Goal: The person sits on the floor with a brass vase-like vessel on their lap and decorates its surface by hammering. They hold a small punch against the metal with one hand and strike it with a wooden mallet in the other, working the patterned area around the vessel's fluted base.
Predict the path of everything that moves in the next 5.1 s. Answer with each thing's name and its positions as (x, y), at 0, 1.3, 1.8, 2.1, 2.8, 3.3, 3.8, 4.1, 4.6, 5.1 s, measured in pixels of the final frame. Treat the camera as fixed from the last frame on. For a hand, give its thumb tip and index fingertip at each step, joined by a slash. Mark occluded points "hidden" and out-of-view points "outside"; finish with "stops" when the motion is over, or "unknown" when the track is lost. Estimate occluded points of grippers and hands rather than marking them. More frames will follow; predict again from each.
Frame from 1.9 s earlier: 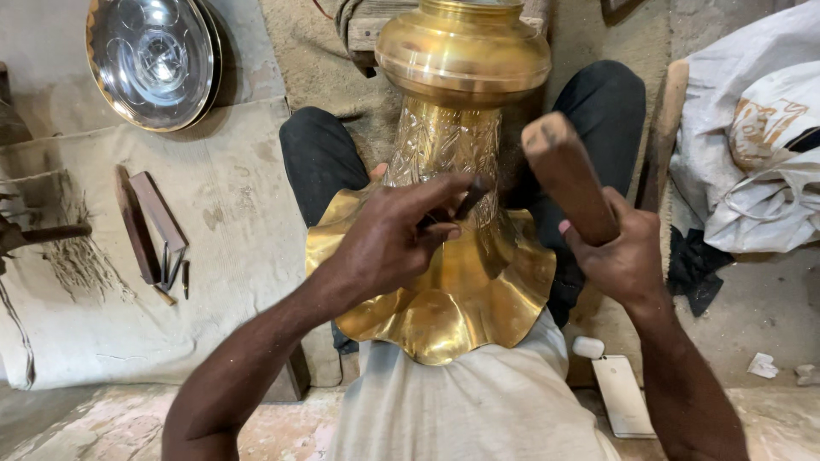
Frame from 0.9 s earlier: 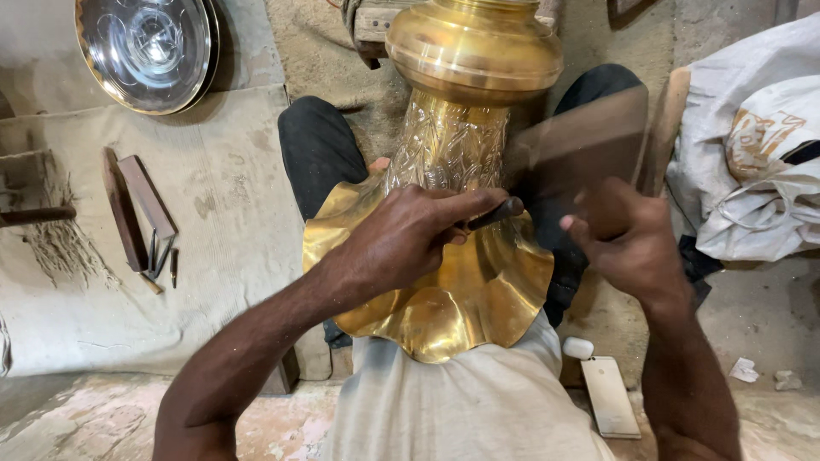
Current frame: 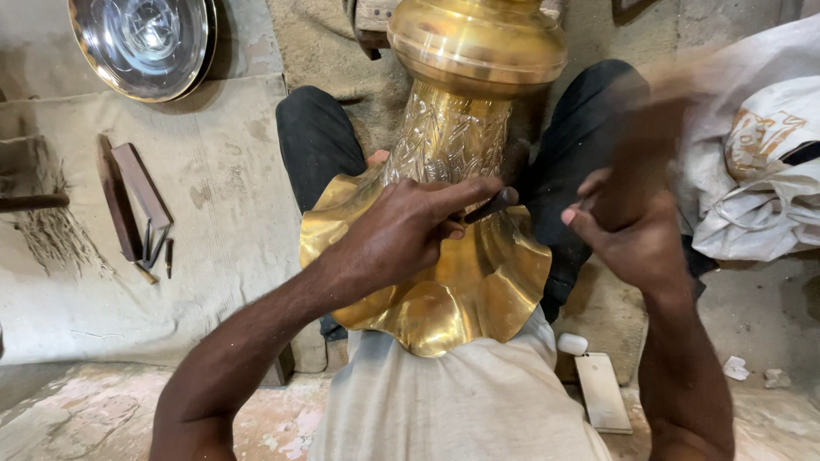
wooden mallet: (643, 154) (586, 153) (664, 107) (536, 176) (543, 182) (555, 159) (564, 155) (557, 140) (561, 154) (559, 140)
small dark metal punch: (489, 206) (482, 208) (474, 208) (472, 215) (465, 221) (473, 223) (459, 218) (450, 215) stops
left hand: (446, 226)/(497, 185) (443, 232)/(490, 182) (444, 233)/(482, 179) (442, 232)/(474, 204) (449, 241)/(465, 210) (450, 251)/(479, 193) (452, 256)/(465, 188) (458, 258)/(449, 192) (452, 254)/(446, 194) (451, 247)/(441, 186)
right hand: (571, 209)/(588, 190) (574, 202)/(590, 188) (573, 206)/(591, 181) (595, 223)/(589, 184) (596, 229)/(590, 181) (567, 206)/(582, 171) (531, 196)/(553, 162) (525, 193)/(547, 163) (527, 194)/(550, 165) (524, 189)/(556, 183)

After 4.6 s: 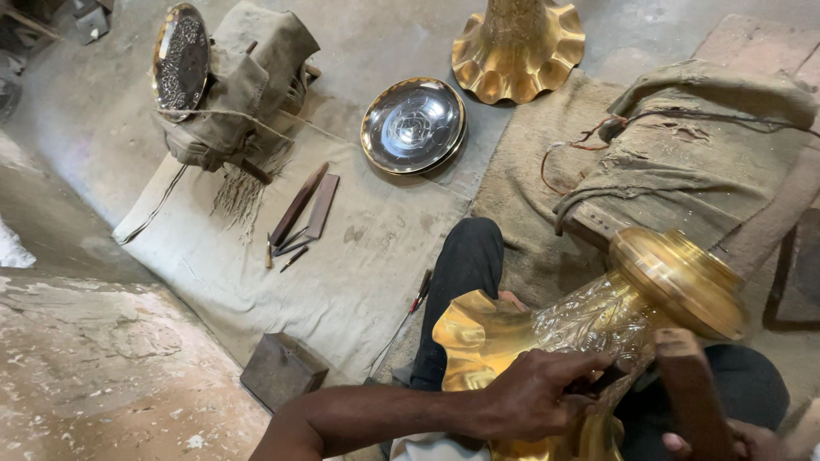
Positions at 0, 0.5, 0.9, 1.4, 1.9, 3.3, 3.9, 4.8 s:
wooden mallet: (694, 397) (699, 384) (697, 385) (698, 389) (718, 378) (663, 367) (638, 365) (659, 313)
left hand: (593, 410)/(617, 362) (597, 403)/(617, 353) (594, 402)/(615, 351) (601, 410)/(615, 360) (600, 405)/(617, 358) (595, 386)/(618, 354) (593, 386)/(605, 349) (600, 388)/(609, 358)
right hand: (647, 409)/(676, 400) (646, 403)/(678, 419) (646, 401)/(674, 410) (648, 410)/(678, 422) (684, 413)/(704, 405) (768, 450)/(770, 418) (754, 427)/(748, 387) (752, 429)/(744, 385)

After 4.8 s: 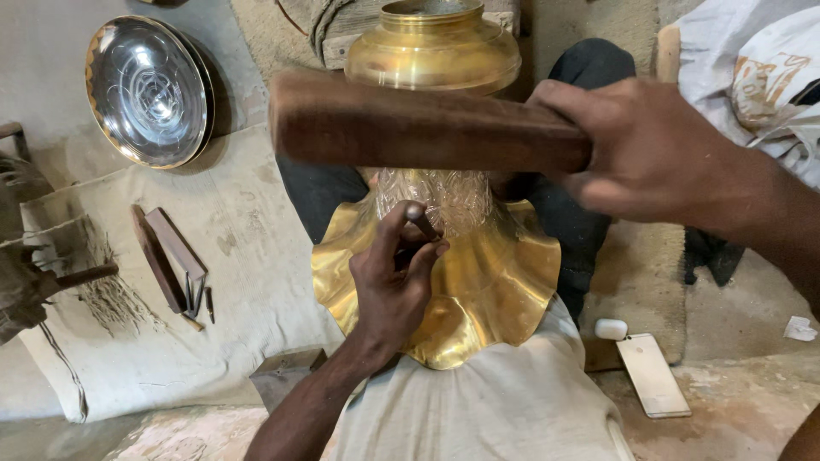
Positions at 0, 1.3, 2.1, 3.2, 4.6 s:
wooden mallet: (429, 128) (465, 185) (510, 141) (479, 152) (527, 151)
small dark metal punch: (423, 223) (436, 230) (416, 214) (395, 212) (396, 214)
left hand: (438, 242)/(421, 214) (442, 248)/(431, 201) (414, 244)/(421, 184) (402, 241)/(387, 181) (400, 243)/(397, 188)
right hand: (566, 168)/(538, 130) (573, 183)/(556, 157) (539, 214)/(553, 150) (574, 177)/(558, 127) (549, 206)/(567, 160)

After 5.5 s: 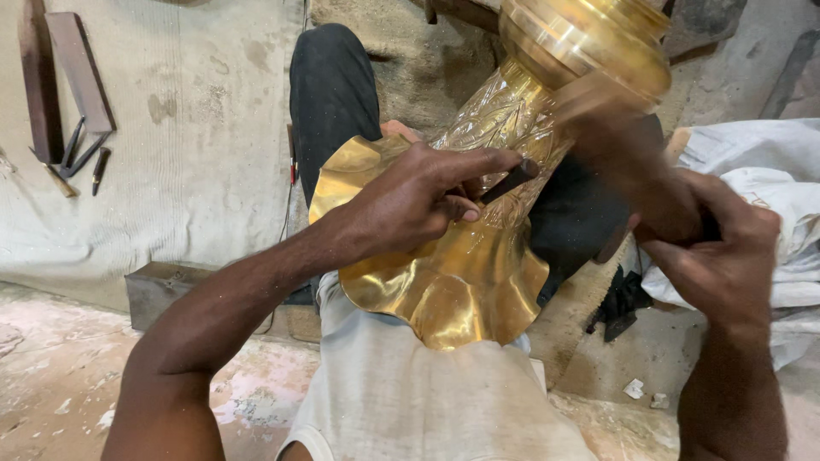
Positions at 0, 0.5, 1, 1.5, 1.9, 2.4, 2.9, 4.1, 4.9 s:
wooden mallet: (628, 160) (683, 139) (581, 221) (564, 203) (561, 204) (608, 163) (594, 158) (530, 137) (559, 105)
small dark metal punch: (507, 183) (501, 196) (501, 215) (505, 223) (500, 221) (462, 165) (446, 155) (471, 178) (475, 177)
left hand: (482, 209)/(523, 160) (470, 218)/(509, 178) (466, 229)/(520, 188) (474, 250)/(526, 204) (471, 247)/(519, 206) (475, 221)/(474, 149) (468, 205)/(456, 142) (476, 211)/(476, 142) (482, 211)/(490, 148)
right hand: (631, 229)/(653, 184) (606, 243)/(635, 199) (582, 259)/(617, 235) (572, 255)/(606, 206) (567, 245)/(608, 196) (579, 233)/(619, 191) (609, 246)/(627, 190) (656, 177)/(647, 135) (662, 181)/(672, 126)

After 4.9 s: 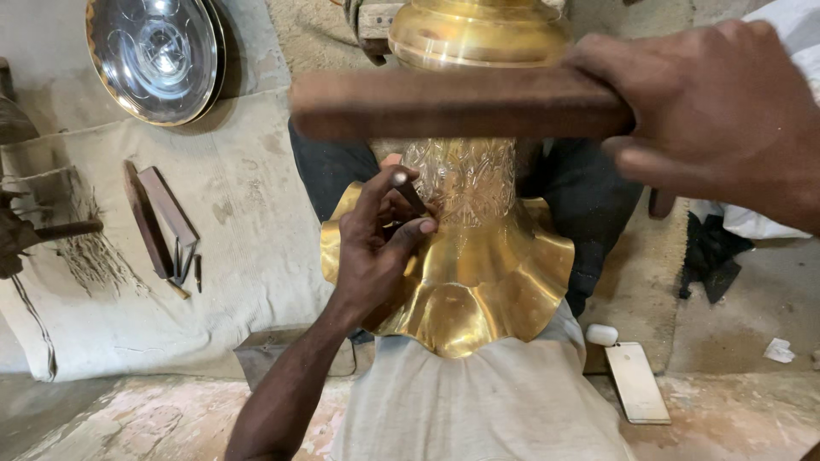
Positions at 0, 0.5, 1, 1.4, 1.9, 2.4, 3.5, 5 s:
wooden mallet: (461, 105) (468, 107) (463, 73) (494, 126) (488, 82) (506, 137) (542, 112) (630, 197)
small dark metal punch: (411, 195) (410, 192) (409, 195) (413, 193) (414, 195) (415, 198) (424, 196) (469, 218)
left hand: (432, 221)/(412, 166) (431, 227)/(410, 169) (429, 222)/(410, 165) (432, 226)/(411, 166) (431, 224)/(412, 169) (430, 229)/(415, 173) (434, 228)/(431, 180) (440, 230)/(483, 200)
right hand: (591, 133)/(576, 79) (615, 138)/(589, 86) (611, 139)/(598, 98) (621, 150)/(592, 100) (627, 148)/(608, 101) (642, 149)/(613, 106) (643, 174)/(638, 147) (615, 246)/(636, 225)

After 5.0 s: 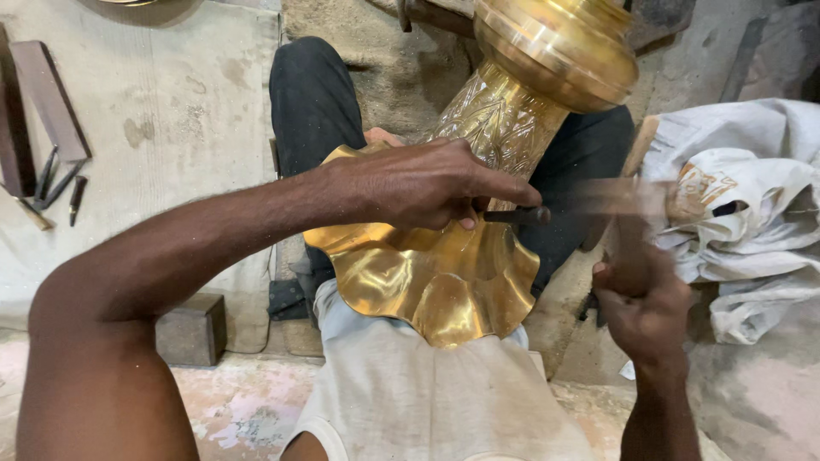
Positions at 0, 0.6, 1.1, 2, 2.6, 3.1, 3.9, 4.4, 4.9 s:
wooden mallet: (628, 230) (705, 249) (734, 237) (611, 224) (650, 232) (593, 219) (653, 201) (613, 152) (590, 129)
small dark metal punch: (515, 216) (508, 216) (509, 218) (505, 215) (503, 214) (498, 212) (488, 212) (480, 176) (457, 163)
left hand: (475, 220)/(538, 202) (472, 224)/(532, 204) (473, 225)/(534, 204) (470, 229)/(527, 202) (471, 231)/(533, 192) (466, 232)/(526, 187) (461, 241)/(511, 190) (456, 208)/(503, 154) (453, 208)/(473, 139)
right hand: (603, 269)/(627, 255) (606, 263)/(636, 255) (615, 257)/(642, 248) (612, 259)/(636, 244) (606, 257)/(624, 248) (599, 260)/(623, 243) (599, 262)/(620, 243) (624, 198)/(665, 163) (647, 170)/(653, 126)

